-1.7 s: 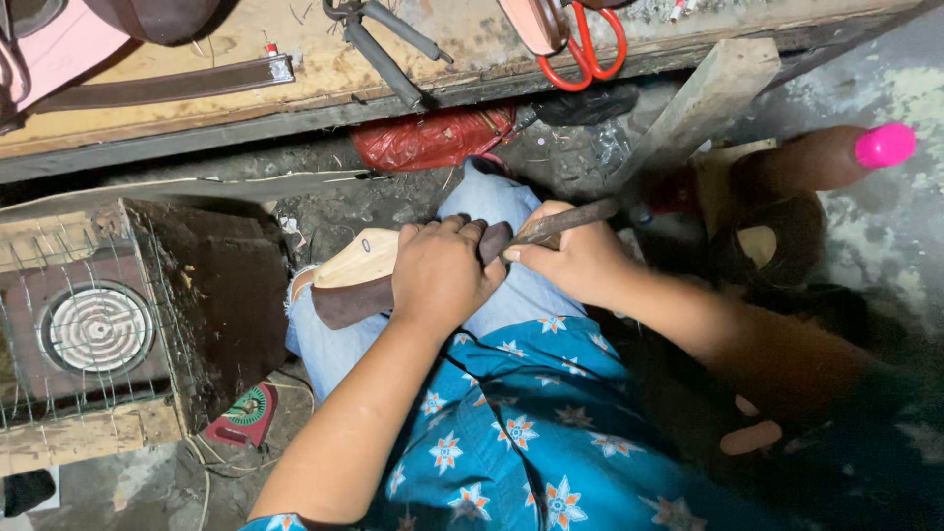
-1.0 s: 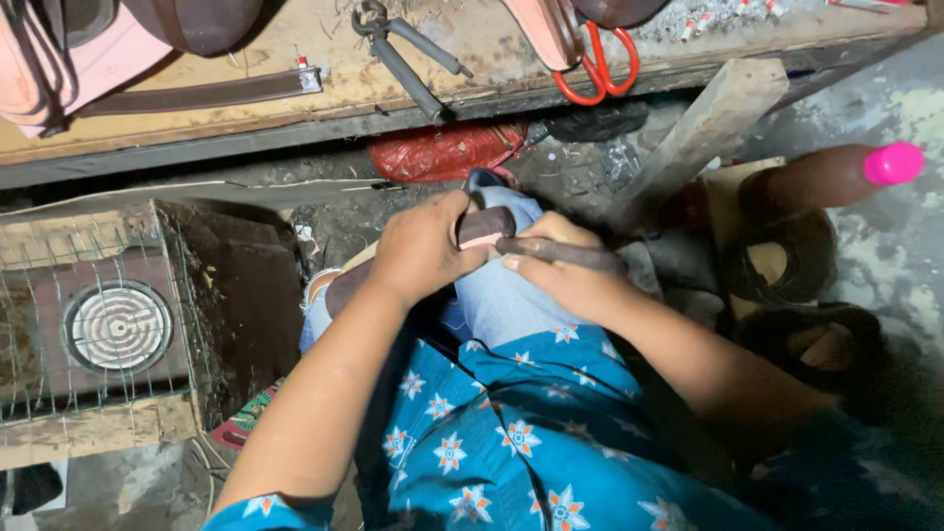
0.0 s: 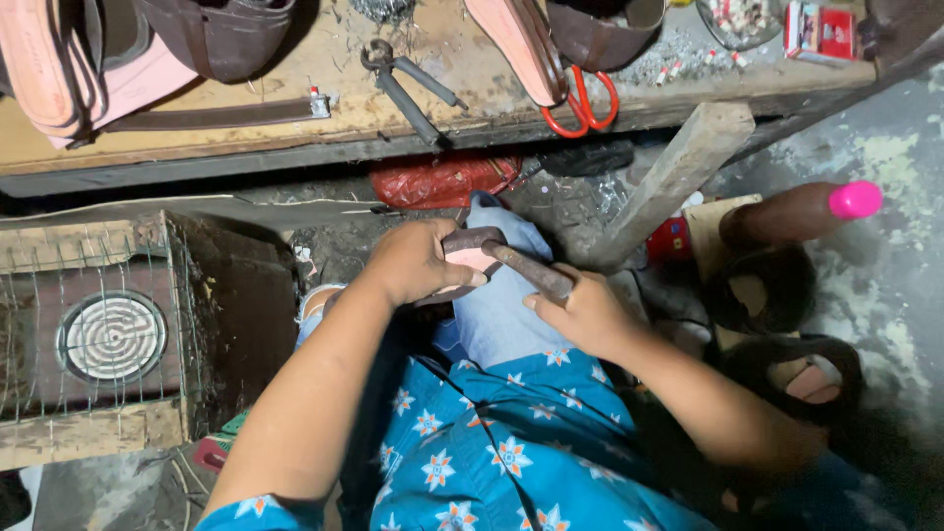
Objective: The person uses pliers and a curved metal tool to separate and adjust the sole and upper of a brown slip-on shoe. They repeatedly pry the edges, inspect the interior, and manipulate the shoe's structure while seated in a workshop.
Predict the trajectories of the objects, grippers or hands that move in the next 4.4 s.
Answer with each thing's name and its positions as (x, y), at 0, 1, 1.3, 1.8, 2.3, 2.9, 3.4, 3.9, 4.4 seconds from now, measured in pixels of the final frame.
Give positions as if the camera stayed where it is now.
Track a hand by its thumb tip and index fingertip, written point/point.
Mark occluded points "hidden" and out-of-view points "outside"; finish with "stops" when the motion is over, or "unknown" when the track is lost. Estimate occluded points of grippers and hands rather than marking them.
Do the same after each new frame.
brown slip-on shoe on a wooden last: (443, 265) (443, 267) (444, 268) (443, 264) (435, 263) (409, 249) (292, 309) (284, 348) (382, 318)
cobbler's hammer with curved metal head: (538, 276) (563, 258) (561, 260) (583, 256) (550, 260) (564, 258) (463, 295) (427, 259) (437, 289)
left hand: (478, 283)/(459, 251) (475, 281)/(460, 245) (477, 279)/(461, 244) (476, 280)/(460, 246) (476, 276)/(453, 222) (425, 268)/(382, 237) (327, 308)/(291, 273) (311, 358)/(280, 308) (355, 320)/(336, 291)
right hand: (535, 303)/(529, 263) (541, 292)/(546, 265) (540, 297)/(537, 243) (539, 300)/(551, 292) (535, 298)/(539, 281) (553, 294)/(549, 274) (443, 323)/(429, 272) (434, 303)/(409, 229) (447, 334)/(428, 301)

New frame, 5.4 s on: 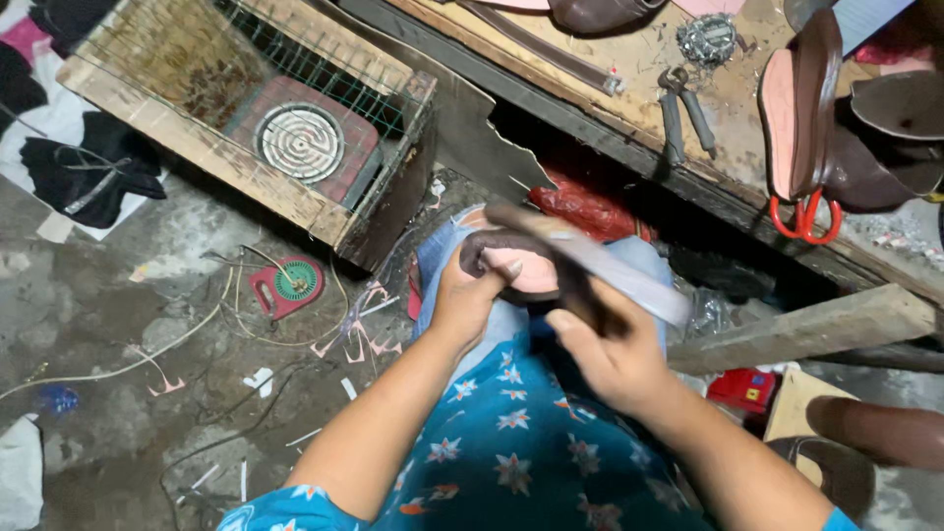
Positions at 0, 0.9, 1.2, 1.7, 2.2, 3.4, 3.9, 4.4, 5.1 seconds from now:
brown slip-on shoe on a wooden last: (516, 267) (529, 253) (568, 255) (546, 279) (546, 276) (559, 277) (562, 274) (562, 264) (523, 264)
cobbler's hammer with curved metal head: (583, 277) (678, 268) (696, 271) (703, 317) (716, 318) (668, 305) (728, 305) (637, 403) (663, 369)
left hand: (514, 268)/(505, 237) (545, 271)/(543, 216) (587, 282)/(592, 230) (604, 303)/(614, 271) (605, 302)/(615, 269) (582, 308)/(593, 259) (581, 302)/(592, 255) (563, 276)/(575, 229) (484, 229)/(546, 244)
right hand: (560, 319)/(563, 298) (654, 329)/(659, 284) (681, 326)/(703, 285) (679, 365)/(707, 329) (666, 361)/(691, 327) (647, 350)/(668, 311) (697, 348)/(727, 313) (636, 429)/(629, 411) (557, 346)/(551, 317)

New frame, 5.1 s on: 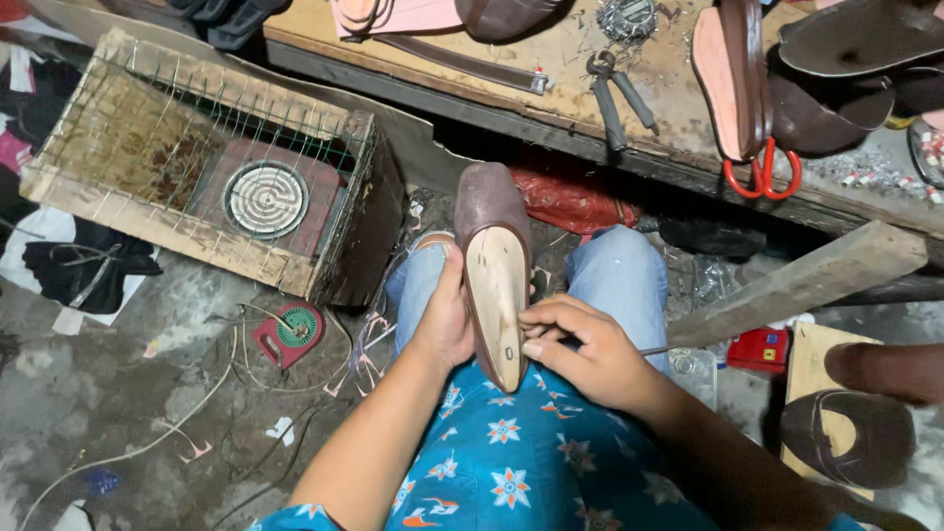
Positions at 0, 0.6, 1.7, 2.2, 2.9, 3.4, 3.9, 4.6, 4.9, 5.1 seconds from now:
brown slip-on shoe on a wooden last: (494, 273) (463, 264) (444, 264) (452, 304) (444, 312) (443, 309) (449, 319) stops
cobbler's hammer with curved metal head: (649, 353) (611, 369) (602, 379) (649, 421) stops
brown leather strap: (460, 62) (460, 62) (460, 62) (460, 62) (453, 57) (467, 82) (415, 263) (434, 299) (435, 289) (441, 286)
left hand: (448, 247)/(515, 248) (406, 242)/(483, 235) (387, 228)/(448, 221) (427, 284)/(453, 273) (464, 336)/(419, 294) (466, 342)/(411, 292) (390, 246)/(390, 230) (380, 266)/(399, 278) (366, 286)/(387, 291) (384, 309)/(401, 317)
right hand: (541, 348)/(530, 321) (613, 338)/(613, 323) (612, 353)/(612, 342) (485, 331)/(472, 293) (522, 96)/(541, 59) (518, 137)/(535, 134) (530, 303)/(533, 278) (519, 342)/(535, 345) (533, 296)/(535, 309) (518, 295)/(506, 299)

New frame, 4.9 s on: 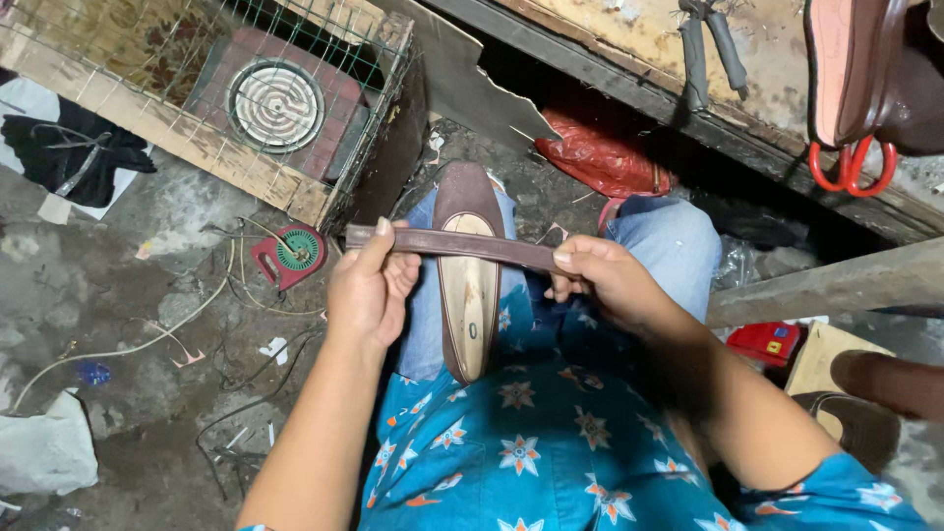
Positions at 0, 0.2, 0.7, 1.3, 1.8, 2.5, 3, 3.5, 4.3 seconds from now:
brown slip-on shoe on a wooden last: (468, 274) (468, 274) (476, 257) (506, 262) (568, 221) (556, 239) stops
brown leather strap: (463, 245) (467, 239) (474, 256) (512, 284) (543, 257) (575, 259) (551, 247) stops
left hand: (382, 225)/(403, 234) (398, 252)/(414, 262) (426, 262)/(442, 260) (458, 271)/(506, 260) (521, 258)/(496, 173) (556, 268)/(558, 199) (544, 262)/(543, 243) (545, 259)/(537, 242) (544, 261)/(541, 203)
right hand: (558, 261)/(557, 275) (541, 257)/(526, 259) (519, 272)/(499, 272) (545, 280)/(529, 270) (566, 305)/(553, 256) (570, 211)/(565, 194) (559, 198)/(555, 188) (570, 220)/(553, 204) (562, 230)/(551, 210)

